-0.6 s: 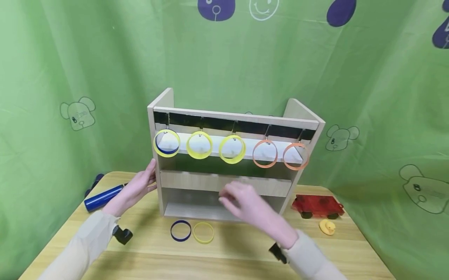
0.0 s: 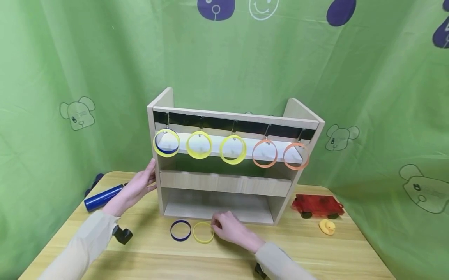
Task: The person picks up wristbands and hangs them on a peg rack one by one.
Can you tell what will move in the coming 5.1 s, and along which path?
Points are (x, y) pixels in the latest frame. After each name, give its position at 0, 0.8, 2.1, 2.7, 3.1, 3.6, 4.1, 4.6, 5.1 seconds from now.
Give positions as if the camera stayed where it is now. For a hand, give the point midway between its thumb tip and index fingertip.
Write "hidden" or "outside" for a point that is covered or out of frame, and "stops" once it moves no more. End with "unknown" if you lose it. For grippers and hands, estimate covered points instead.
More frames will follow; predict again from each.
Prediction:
yellow wristband: (203, 232) (210, 237) (265, 153) stops
blue wristband: (180, 230) (180, 230) (180, 230) (180, 230) (180, 230) (180, 230) (180, 230) (187, 235) (216, 217)
right hand: (224, 225) (224, 223) (283, 141) (276, 152) (222, 208) (206, 226) (201, 225) (203, 223) (230, 204)

